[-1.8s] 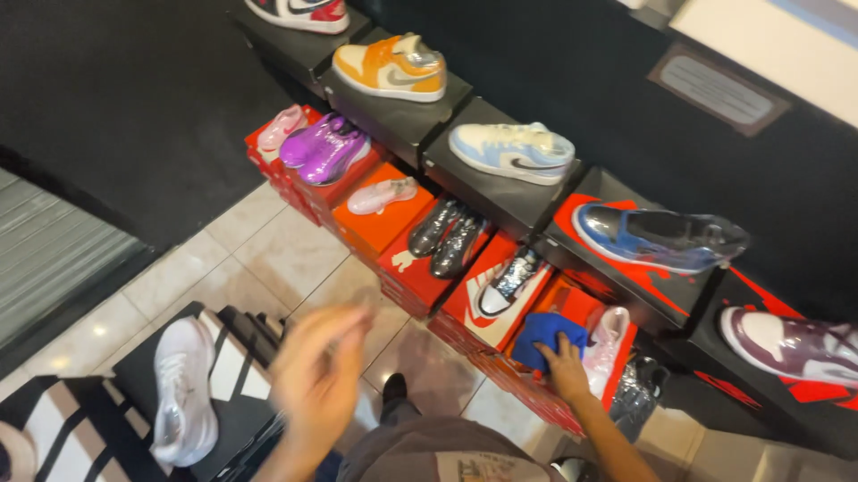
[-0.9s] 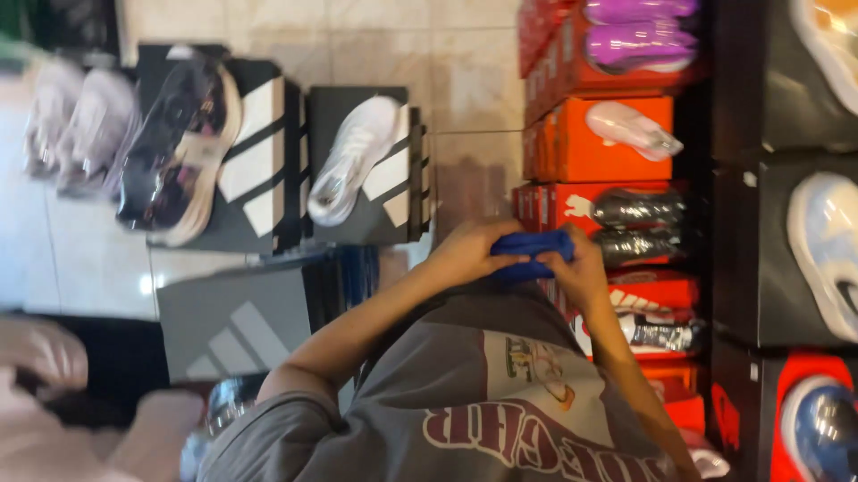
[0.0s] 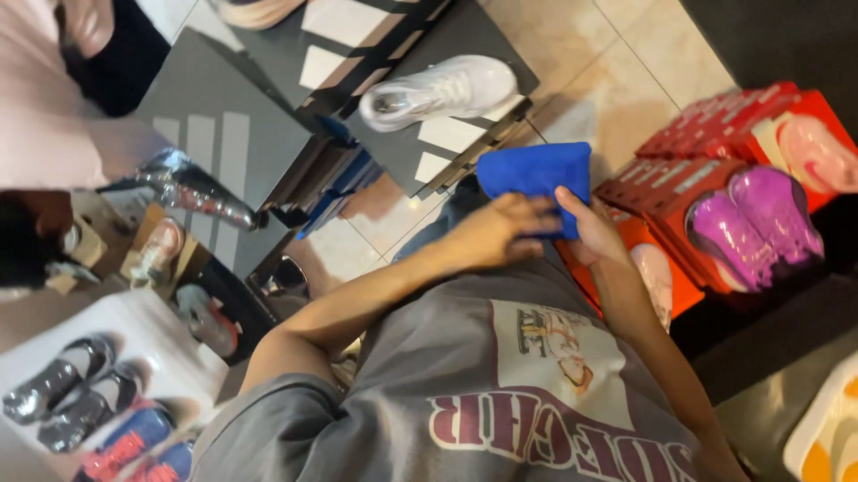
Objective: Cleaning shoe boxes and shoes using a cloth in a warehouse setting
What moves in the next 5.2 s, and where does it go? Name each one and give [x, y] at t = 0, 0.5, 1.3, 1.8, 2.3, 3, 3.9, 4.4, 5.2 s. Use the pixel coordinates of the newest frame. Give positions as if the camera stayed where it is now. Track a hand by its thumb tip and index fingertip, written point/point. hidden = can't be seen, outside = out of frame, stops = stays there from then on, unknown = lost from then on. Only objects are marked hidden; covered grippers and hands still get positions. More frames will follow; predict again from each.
blue cloth: [536, 182] [687, 121] [578, 137] [497, 146] [576, 154] [464, 133] [489, 119] [508, 39] [424, 98]
white sneaker: [440, 92] [516, 90] [524, 172] [571, 119] [481, 228] [326, 255] [158, 216] [178, 163] [177, 139]
black shoe box with white stripes: [442, 107] [442, 107] [442, 107] [442, 107] [442, 107] [442, 107] [442, 107] [442, 107] [409, 97]
left hand: [537, 248]/[551, 220] [468, 151]/[455, 99] [476, 185]/[467, 170] [510, 176]/[484, 161] [459, 260]/[443, 213] [382, 259]/[354, 229] [227, 230]/[207, 231] [245, 154]/[197, 174] [408, 169]/[385, 158]
right hand: [566, 184]/[560, 184] [689, 137]/[716, 117] [571, 155]/[579, 161] [536, 198]/[499, 159] [586, 158]/[594, 158] [475, 161]/[467, 140] [500, 104]/[509, 105] [500, 48]/[533, 27] [442, 150]/[416, 109]

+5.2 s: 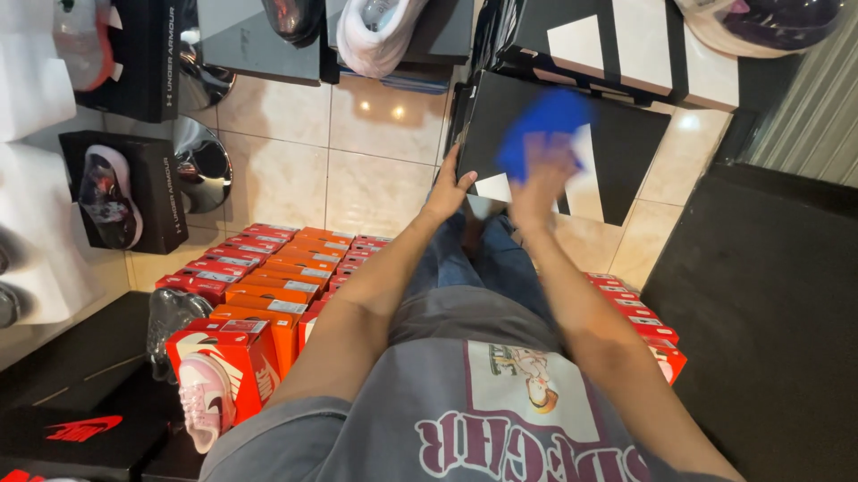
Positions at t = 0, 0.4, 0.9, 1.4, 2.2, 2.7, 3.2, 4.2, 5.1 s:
blue cloth: [542, 133] [658, 171] [653, 165] [505, 166] [538, 177] [500, 274] [564, 290] [478, 253] [605, 201]
black shoe box with white stripes: [563, 150] [558, 158] [561, 157] [500, 180] [350, 216] [574, 224] [640, 254] [604, 218] [604, 218]
left hand: [475, 175]/[457, 145] [474, 185]/[455, 156] [488, 184]/[451, 148] [432, 233]/[391, 196] [287, 278]/[264, 248] [478, 263]/[447, 205] [600, 265]/[565, 239] [545, 206]/[526, 196] [431, 172]/[417, 143]
right hand: [515, 182]/[532, 139] [610, 187]/[656, 166] [616, 175]/[657, 175] [498, 227]/[499, 181] [545, 177]/[564, 174] [554, 258]/[541, 247] [581, 289]/[567, 275] [469, 254]/[485, 245] [577, 204]/[607, 210]

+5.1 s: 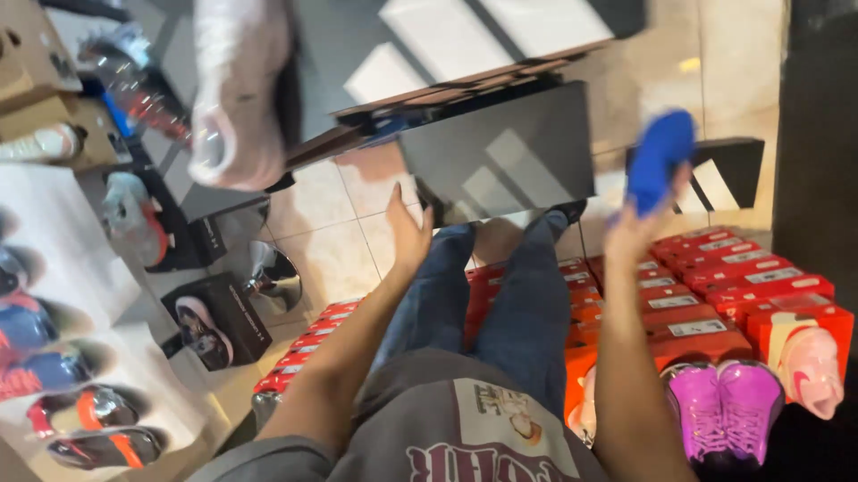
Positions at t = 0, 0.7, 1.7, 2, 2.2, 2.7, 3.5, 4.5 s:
blue cloth: [660, 162] [568, 128] [557, 126] [561, 144] [627, 145] [633, 145] [548, 167] [474, 235]
dark shoe box with grey stripes: [499, 154] [509, 157] [498, 157] [494, 161] [510, 158] [515, 170] [485, 194] [483, 205]
left hand: [434, 211]/[408, 187] [440, 210]/[423, 183] [422, 182]/[417, 187] [414, 179]/[413, 184] [414, 182]/[418, 189] [469, 207]/[427, 191] [418, 218]/[403, 207] [429, 252]/[457, 245]
right hand: [622, 179]/[668, 172] [518, 170]/[546, 136] [525, 178]/[541, 132] [552, 198]/[559, 169] [596, 159]/[618, 151] [587, 164]/[620, 135] [559, 213]/[558, 185] [488, 279]/[487, 237]

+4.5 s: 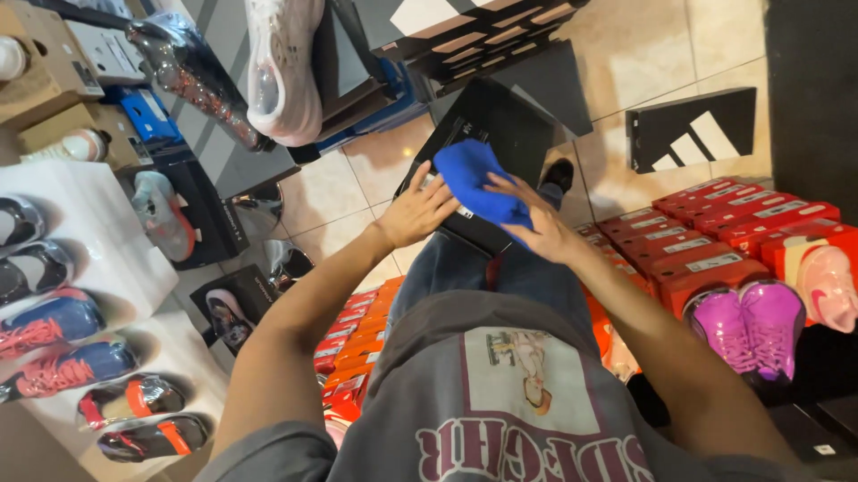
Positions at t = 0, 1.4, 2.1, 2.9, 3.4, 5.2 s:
blue cloth: [480, 182] [486, 100] [595, 213] [561, 237] [576, 227] [606, 132]
dark shoe box with grey stripes: [485, 154] [449, 144] [636, 122] [764, 92] [675, 113] [675, 113]
dark shoe box with grey stripes: [543, 83] [543, 83] [543, 83] [543, 83] [543, 83] [520, 165]
left hand: [441, 206]/[466, 193] [409, 218]/[435, 212] [524, 149]/[473, 95] [664, 143]/[626, 134] [623, 153]/[604, 143] [465, 164]/[456, 162]
right hand: [497, 221]/[492, 182] [473, 149]/[480, 114] [605, 212]/[595, 225] [560, 248]/[562, 245] [581, 245]/[579, 246] [603, 142]/[613, 125]

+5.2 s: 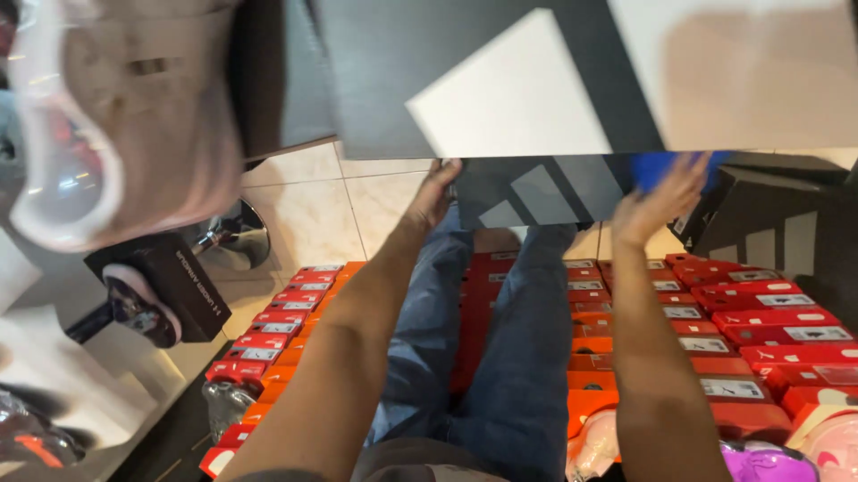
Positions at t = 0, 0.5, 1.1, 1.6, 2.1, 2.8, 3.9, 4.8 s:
blue cloth: [674, 170] [685, 167] [771, 206] [588, 89] [529, 147] [662, 179] [617, 234] [608, 83]
dark shoe box with grey stripes: [543, 191] [549, 194] [719, 201] [654, 219] [667, 194] [808, 185] outside outside
black shoe box with white stripes: hidden hidden [657, 47] [657, 47] [657, 47] [657, 47] [657, 47] [562, 128]
left hand: [461, 164]/[448, 151] [455, 155]/[450, 150] [564, 276]/[534, 176] [519, 277]/[559, 276] [505, 272]/[538, 276] [548, 252]/[574, 176] [694, 165]/[664, 139] [384, 195]/[409, 194]
right hand: [666, 184]/[685, 161] [631, 175]/[678, 147] [716, 253]/[759, 224] [568, 146]/[594, 99] [532, 213]/[547, 148] [651, 204]/[649, 201] [627, 251]/[620, 246] [594, 111]/[612, 100]

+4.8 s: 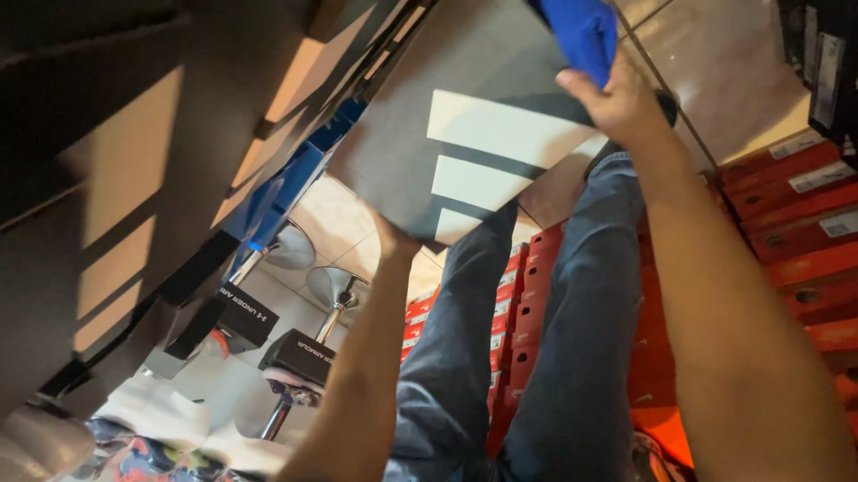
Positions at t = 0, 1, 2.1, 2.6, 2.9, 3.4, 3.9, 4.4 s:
blue cloth: [582, 33] [548, 149] [514, 154] [630, 157] [760, 130] [606, 95] [683, 56] outside
black shoe box with white stripes: [463, 127] [612, 128] [553, 161] [474, 328] [517, 274] [531, 271] [532, 307] outside
left hand: [353, 214]/[401, 204] [510, 180]/[457, 163] [489, 180]/[444, 153] [510, 305]/[429, 201] [501, 295]/[536, 251] [488, 273]/[515, 259] [494, 307]/[518, 255] [543, 332]/[512, 240]
right hand: [568, 78]/[593, 56] [526, 216]/[538, 165] [514, 217]/[521, 171] [669, 193]/[728, 182] [724, 186]/[753, 179] [561, 134]/[586, 90] [689, 106]/[711, 95] outside

